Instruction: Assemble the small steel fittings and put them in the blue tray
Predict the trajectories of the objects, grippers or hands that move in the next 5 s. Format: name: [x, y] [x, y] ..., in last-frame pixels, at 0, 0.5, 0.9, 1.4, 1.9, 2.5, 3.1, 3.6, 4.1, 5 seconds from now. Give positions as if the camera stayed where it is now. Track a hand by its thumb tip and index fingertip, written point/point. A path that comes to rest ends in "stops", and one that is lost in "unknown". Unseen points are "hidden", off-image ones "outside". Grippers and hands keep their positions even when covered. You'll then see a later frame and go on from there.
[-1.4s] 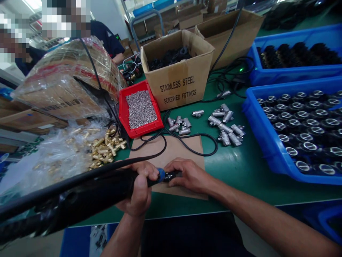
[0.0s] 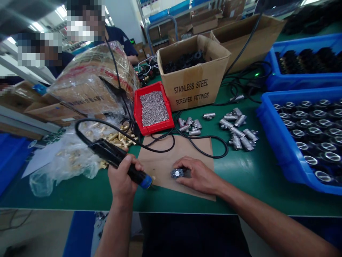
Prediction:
black electric screwdriver: [120, 161] [131, 173] [129, 167] [129, 167] [129, 167] [129, 167] [131, 169] [122, 164] [131, 169] [127, 174]
left hand: [133, 155]/[129, 151] [136, 165]/[130, 158] [154, 173]/[155, 175] [176, 171]/[177, 171] [179, 174]/[183, 174] [178, 170]/[181, 172] [136, 160]/[120, 155] [139, 161]/[133, 144] [154, 163]/[146, 151] [157, 166]/[149, 156]

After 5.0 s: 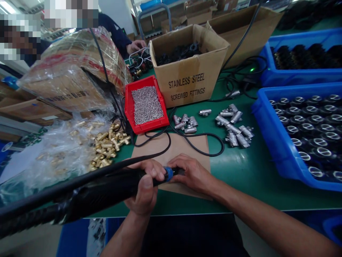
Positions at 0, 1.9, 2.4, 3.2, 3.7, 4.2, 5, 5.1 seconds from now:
black electric screwdriver: [112, 189] hidden hidden [121, 176] stops
steel fitting with black plate: [177, 172] outside hidden hidden hidden hidden hidden hidden
small steel tee fitting: [232, 139] [232, 139] [234, 128] [184, 175] [184, 174] [181, 174] stops
handful of black plastic plates: hidden hidden hidden hidden hidden hidden [172, 37] [169, 11]
right hand: [169, 181]/[167, 171] outside [240, 146]/[230, 140] [189, 186]/[180, 174] [190, 186]/[181, 173] [175, 171]/[179, 167] [179, 177]/[177, 168] [182, 181]/[178, 168]

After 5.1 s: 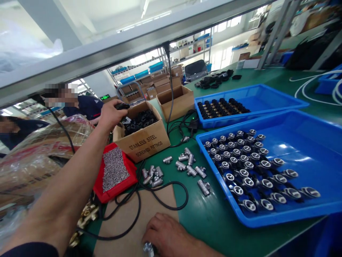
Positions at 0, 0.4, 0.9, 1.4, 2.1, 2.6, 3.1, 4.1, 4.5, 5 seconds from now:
small steel tee fitting: [149, 248] [150, 245] [153, 238] [156, 253] [159, 236] [161, 235] [163, 234] [166, 231] [167, 232] [165, 236]
handful of black plastic plates: [122, 106] [165, 163] [170, 166] [164, 171] stops
left hand: [128, 113]/[127, 106] [164, 163]/[168, 158] [172, 178]/[176, 164] [167, 204]/[175, 199] [135, 254]/[142, 242] outside/[139, 250] outside/[139, 248] outside/[138, 251] outside/[138, 251] outside/[139, 249]
right hand: outside/[145, 241] outside/[145, 246] outside/[145, 248] outside outside/[132, 233] outside/[133, 234] outside/[132, 235] [107, 177]/[108, 176] [126, 219]/[129, 215] outside

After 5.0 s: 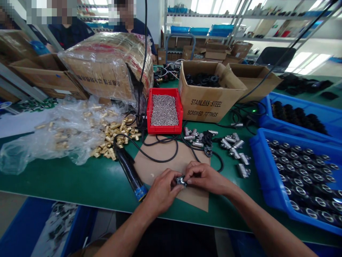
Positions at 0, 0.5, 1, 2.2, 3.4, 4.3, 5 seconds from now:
right hand: [186, 181]/[185, 183] [176, 144]/[172, 140] [162, 114]/[164, 113] [187, 167]/[184, 167] [178, 176]/[182, 176] [162, 113]/[164, 110] [166, 120]/[164, 121]

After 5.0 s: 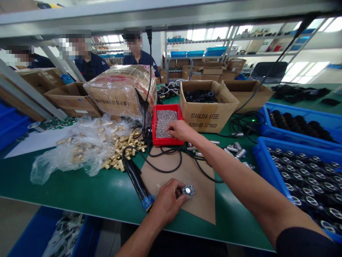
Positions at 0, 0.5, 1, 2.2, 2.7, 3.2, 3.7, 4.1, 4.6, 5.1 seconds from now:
black electric screwdriver: [138, 183] [138, 183] [138, 183] [140, 185] [138, 168] [173, 167] [169, 170] [172, 179] [173, 169] [176, 170]
left hand: [187, 197]/[186, 190] [188, 198]/[185, 192] [187, 198]/[186, 191] [154, 179]/[147, 168] [154, 173]/[150, 160] [194, 172]/[187, 157] [192, 175]/[187, 161] [196, 179]/[193, 170] [195, 172]/[190, 161] [199, 172]/[194, 162]
right hand: [169, 134]/[167, 134] [185, 194]/[185, 196] [183, 193]/[184, 186] [188, 200]/[185, 189] stops

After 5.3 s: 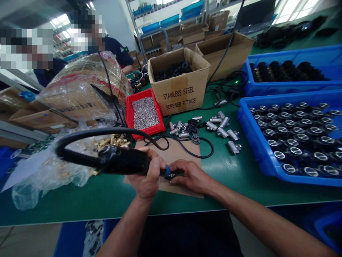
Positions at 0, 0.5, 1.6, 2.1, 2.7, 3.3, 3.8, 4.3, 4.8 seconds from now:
black electric screwdriver: [131, 161] [139, 168] hidden hidden [127, 182] [120, 179] stops
small steel tee fitting: [173, 175] [177, 174] outside outside hidden hidden hidden hidden hidden
small steel tee fitting: [234, 148] [234, 148] [234, 148] [234, 148] [231, 138] [200, 161] [181, 172] [176, 168] [175, 171]
black plastic plate: hidden hidden hidden hidden hidden hidden [179, 129] [171, 168] [169, 171]
left hand: [158, 157]/[149, 148] [166, 162]/[157, 154] unknown
right hand: [172, 182]/[168, 173] [171, 181]/[168, 174] outside outside [236, 147]/[231, 147] [202, 169]/[196, 157] [180, 181]/[173, 168] [172, 180]/[171, 158] [175, 176]/[172, 170]

